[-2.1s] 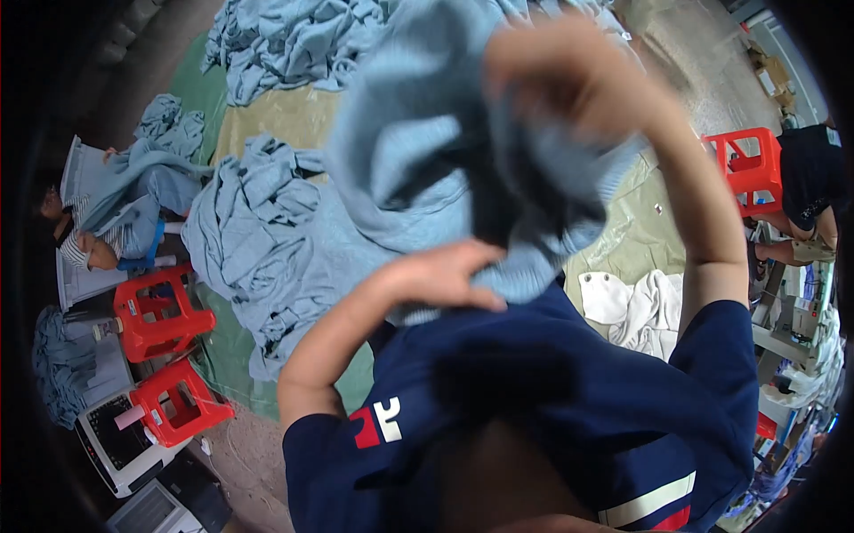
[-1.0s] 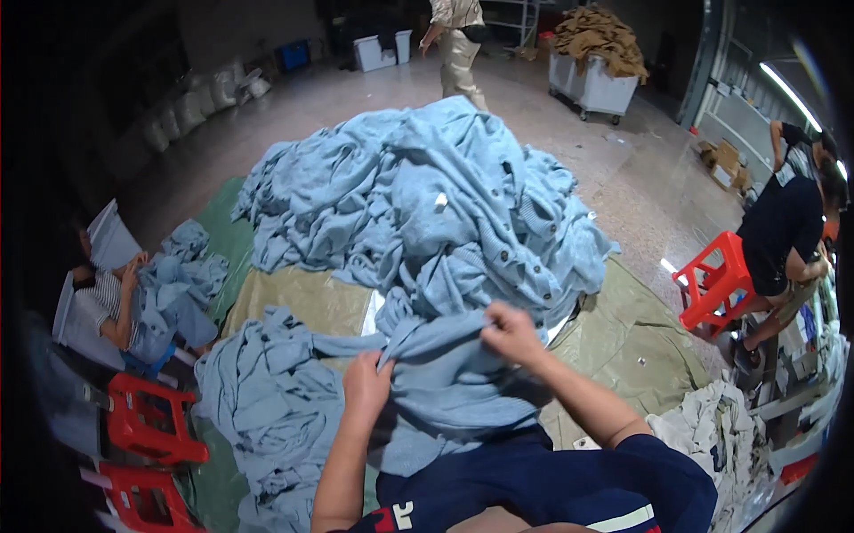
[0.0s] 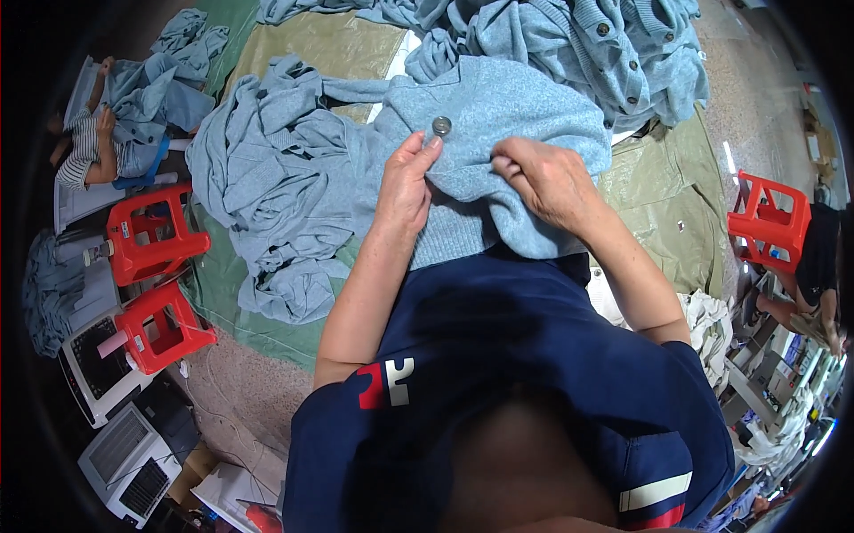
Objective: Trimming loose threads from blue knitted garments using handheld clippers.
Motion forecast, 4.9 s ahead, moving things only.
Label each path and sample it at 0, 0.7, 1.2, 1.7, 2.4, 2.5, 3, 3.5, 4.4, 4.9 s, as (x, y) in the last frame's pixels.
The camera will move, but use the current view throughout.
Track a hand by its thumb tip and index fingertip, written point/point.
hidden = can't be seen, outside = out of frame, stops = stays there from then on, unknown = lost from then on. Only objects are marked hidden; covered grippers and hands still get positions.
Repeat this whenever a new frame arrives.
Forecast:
light blue knitted cardigan: (494, 153) (492, 157) (488, 157) (485, 153) (489, 157) (489, 158) (483, 157) (486, 153) (490, 181) (493, 179)
small black thread clippers: hidden (482, 249) (475, 200) (466, 144) (468, 143) (469, 138) (486, 149) (497, 163) (558, 229) (570, 244)
left hand: (439, 140)/(448, 131) (402, 128)/(416, 123) (427, 151)/(424, 136) (443, 163)/(443, 148) (454, 163)/(448, 175) (453, 165)/(453, 171) (455, 181)/(450, 172) (471, 199)/(470, 176) (509, 242)/(508, 226) (509, 245)/(509, 219)
right hand: (502, 167)/(510, 161) (493, 254)/(481, 244) (487, 209)/(476, 190) (467, 158)/(475, 143) (467, 154)/(475, 141) (472, 150)/(480, 138) (476, 157)/(478, 151) (494, 178)/(501, 157) (536, 243)/(542, 210) (553, 257)/(549, 231)

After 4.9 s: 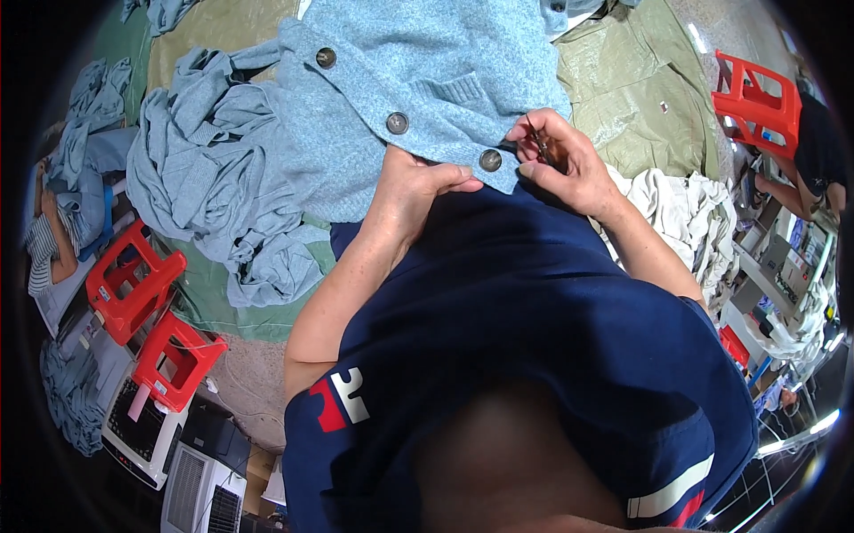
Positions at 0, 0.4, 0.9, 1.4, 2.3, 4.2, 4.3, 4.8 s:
light blue knitted cardigan: (427, 93) (396, 87) (395, 89) (375, 112) (392, 122) (355, 100) (333, 97) (370, 74)
small black thread clippers: (542, 147) (414, 52) hidden hidden hidden outside outside (418, 170)
left hand: (468, 164)/(461, 133) (500, 177)/(507, 154) (327, 122)/(283, 110) (511, 207)/(475, 181) (364, 54)/(347, 50) (178, 194)/(176, 186) (116, 224)/(116, 216) (359, 118)/(362, 101)
right hand: (524, 166)/(512, 136) (422, 70)/(417, 44) (356, 2)/outside outside outside outside outside (401, 131)/(368, 118)

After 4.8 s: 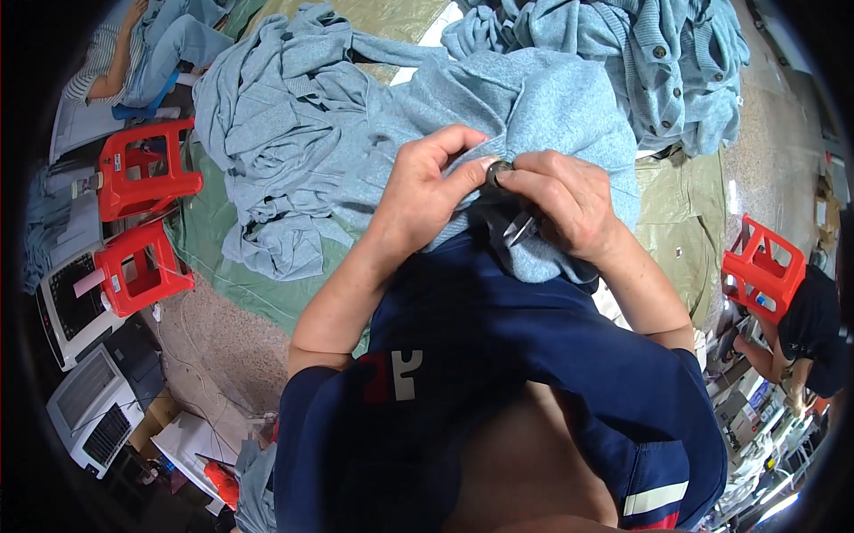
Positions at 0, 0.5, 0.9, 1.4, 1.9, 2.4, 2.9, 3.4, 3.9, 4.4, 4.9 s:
light blue knitted cardigan: (520, 140) (514, 135) (512, 132) (518, 129) (519, 127) (494, 152) (495, 158) (508, 136) (512, 136) (508, 129) (499, 132)
small black thread clippers: (520, 228) (503, 206) (507, 155) (503, 160) (505, 157) (537, 153) (588, 145) (514, 221) (494, 205) (511, 189) (497, 169)
left hand: (491, 165)/(497, 153) (483, 166)/(482, 140) (469, 163)/(470, 136) (473, 170)/(462, 154) (471, 164)/(463, 145) (405, 142)/(402, 133) (366, 214)/(351, 207) (463, 163)/(463, 148) (472, 188)/(462, 144) (466, 177)/(448, 152) (453, 159)/(444, 155)
right hand: (519, 193)/(510, 172) (506, 178)/(498, 165) (491, 164)/(481, 140) (486, 166)/(481, 140) (488, 162)/(493, 145) (531, 165)/(532, 145) (584, 152)/(579, 132) (495, 185)/(497, 169) (477, 175)/(481, 152) (472, 180)/(504, 164) (496, 172)/(499, 145)

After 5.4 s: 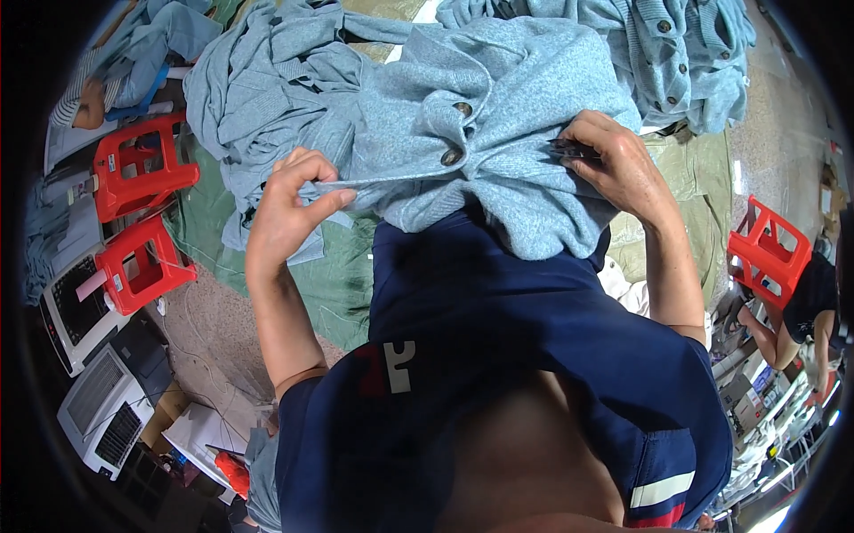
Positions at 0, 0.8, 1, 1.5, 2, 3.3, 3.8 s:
light blue knitted cardigan: (494, 133) (516, 98) (505, 85) (472, 95) (452, 115) (412, 95) (481, 103)
small black thread clippers: (574, 149) (524, 173) (510, 147) (504, 120) hidden (472, 141) hidden
left hand: (350, 199)/(327, 188) (478, 181)/(471, 145) (453, 169)/(444, 145) (432, 125)/(416, 118) (339, 186)/(329, 178) (424, 168)/(402, 147) (369, 106)/(368, 99)
right hand: (579, 163)/(573, 141) (481, 163)/(497, 132) (472, 154)/(481, 129) (496, 134)/(484, 91) (569, 115)/(563, 99) (433, 160)/(449, 127) (437, 109)/(447, 89)

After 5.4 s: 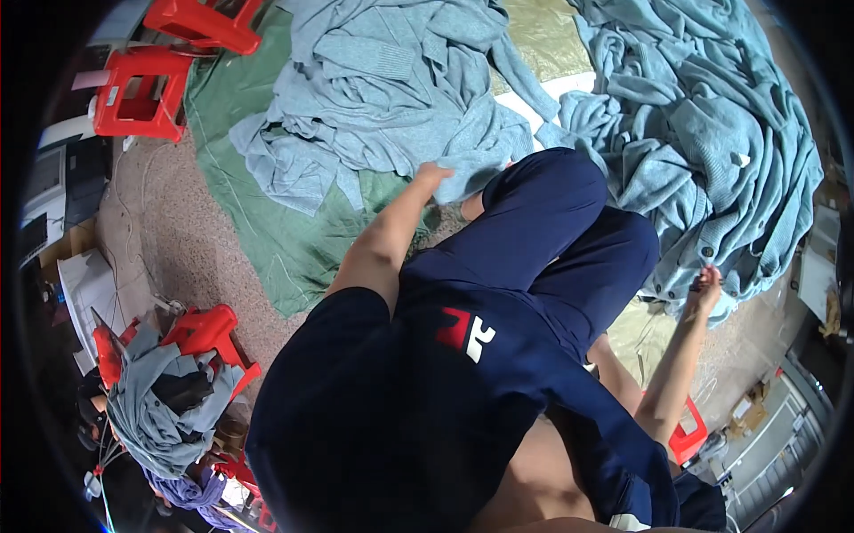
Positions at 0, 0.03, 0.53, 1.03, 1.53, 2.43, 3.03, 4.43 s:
light blue knitted cardigan: (447, 120) (449, 125) (503, 124) (525, 171) (607, 282) (580, 241) (593, 272) (594, 250)
left hand: (456, 173)/(451, 170) (458, 176)/(454, 171) (593, 359)/(604, 348) (516, 107)/(497, 91) (686, 214)/(681, 216) (508, 142)/(520, 135) (537, 176)/(569, 165) (559, 323)/(551, 311)
right hand: (712, 271)/(709, 270) (703, 265)/(701, 264) (607, 279)/(604, 241) (642, 402)/(654, 377) (709, 366)/(713, 349) (587, 331)/(598, 313) (603, 331)/(596, 329) (600, 307)/(590, 318)

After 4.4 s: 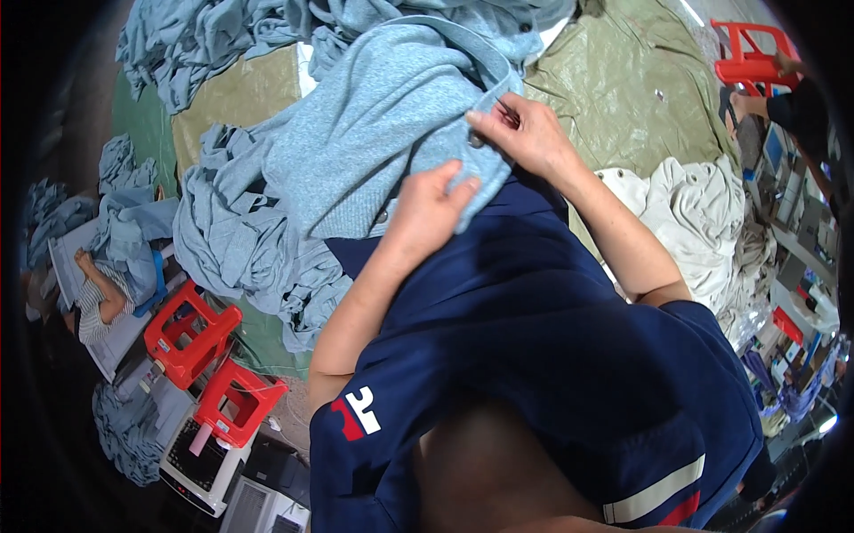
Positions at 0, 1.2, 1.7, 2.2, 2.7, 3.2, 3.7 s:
light blue knitted cardigan: (387, 127) (410, 140) (394, 157) (392, 164) (368, 197) (364, 233) (353, 195)
small black thread clippers: (507, 115) (636, 96) (440, 145) hidden hidden hidden hidden
left hand: (475, 183)/(462, 187) (330, 185)/(325, 179) (363, 171)/(358, 161) (297, 210)/(295, 220) (308, 240)/(312, 238) (292, 226)/(291, 217) (293, 201)/(297, 197)
right hand: (472, 120)/(504, 126) (628, 69)/(622, 66) (454, 146)/(433, 131) (582, 85)/(571, 63) unknown

